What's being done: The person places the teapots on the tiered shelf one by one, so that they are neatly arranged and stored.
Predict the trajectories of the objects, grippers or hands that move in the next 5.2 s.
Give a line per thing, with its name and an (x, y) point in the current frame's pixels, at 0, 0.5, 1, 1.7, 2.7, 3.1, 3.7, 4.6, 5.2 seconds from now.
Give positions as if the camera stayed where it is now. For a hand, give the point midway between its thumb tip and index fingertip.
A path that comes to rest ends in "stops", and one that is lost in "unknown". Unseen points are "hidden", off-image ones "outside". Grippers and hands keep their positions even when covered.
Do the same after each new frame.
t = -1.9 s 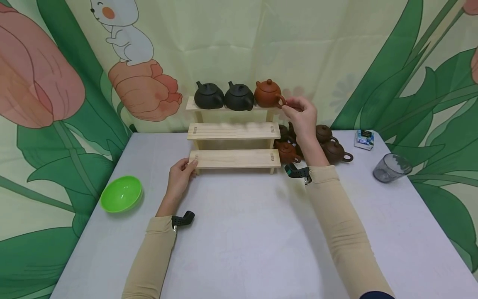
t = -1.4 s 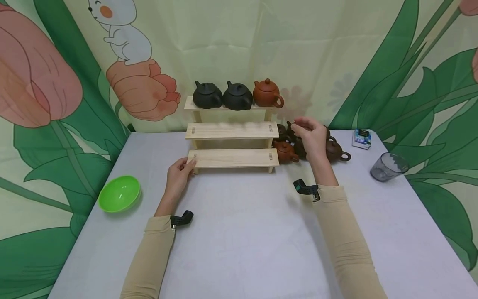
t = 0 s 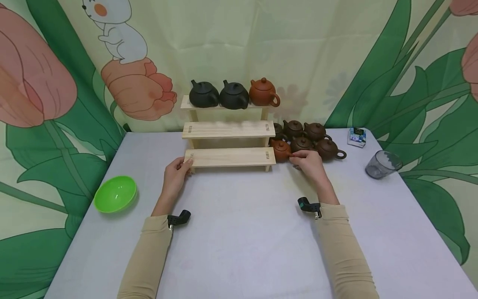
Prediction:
small red-brown clay teapot: (281, 150) (280, 150) (281, 150) (281, 150) (287, 147) (288, 142) (285, 141) (253, 142) (236, 134)
right hand: (294, 157) (292, 155) (292, 156) (292, 156) (301, 153) (302, 149) (301, 147) (270, 147) (253, 141)

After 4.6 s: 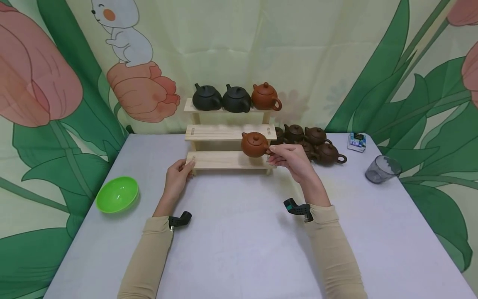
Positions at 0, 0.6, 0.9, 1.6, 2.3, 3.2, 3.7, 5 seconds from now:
small red-brown clay teapot: (255, 145) (238, 137) (225, 133) (208, 128) stops
right hand: (272, 150) (255, 144) (239, 139) (217, 135) (211, 135) (233, 143) (252, 146) (308, 148)

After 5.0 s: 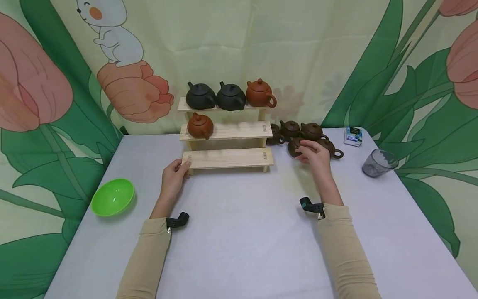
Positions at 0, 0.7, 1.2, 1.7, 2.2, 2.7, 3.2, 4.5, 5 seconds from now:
dark brown clay teapot: (297, 147) (297, 147) (297, 147) (298, 148) (298, 149) (296, 148) (294, 141) (282, 130) (265, 127)
right hand: (304, 144) (316, 149) (315, 151) (307, 155) (304, 156) (305, 154) (305, 148) (293, 135) (278, 134)

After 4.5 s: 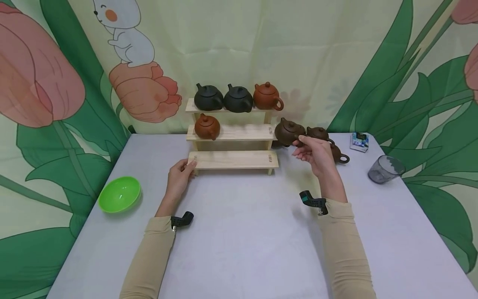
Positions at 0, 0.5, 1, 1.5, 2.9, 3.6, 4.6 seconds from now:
dark brown clay teapot: (289, 133) (272, 129) (257, 129) (244, 128) (232, 126) stops
right hand: (300, 139) (284, 137) (269, 136) (255, 135) (242, 130) (241, 131) (257, 136)

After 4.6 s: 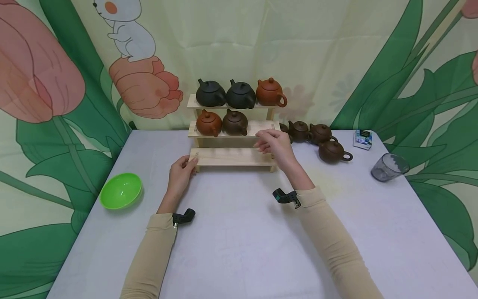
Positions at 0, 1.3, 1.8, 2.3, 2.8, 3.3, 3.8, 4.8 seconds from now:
right hand: (259, 133) (302, 145) (321, 143) (338, 144) (350, 146) (355, 151) (351, 154) (322, 162)

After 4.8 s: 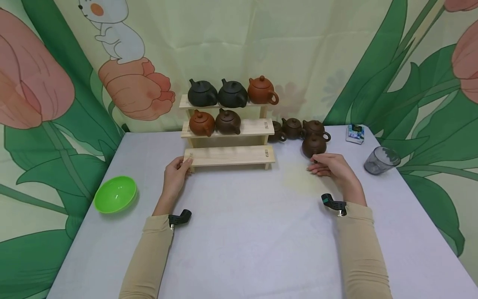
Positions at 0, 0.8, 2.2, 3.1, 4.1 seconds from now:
round brown clay teapot: (314, 145) (298, 144) (285, 125) (257, 123) (254, 121)
right hand: (315, 158) (307, 158) (296, 139) (268, 136) (264, 134)

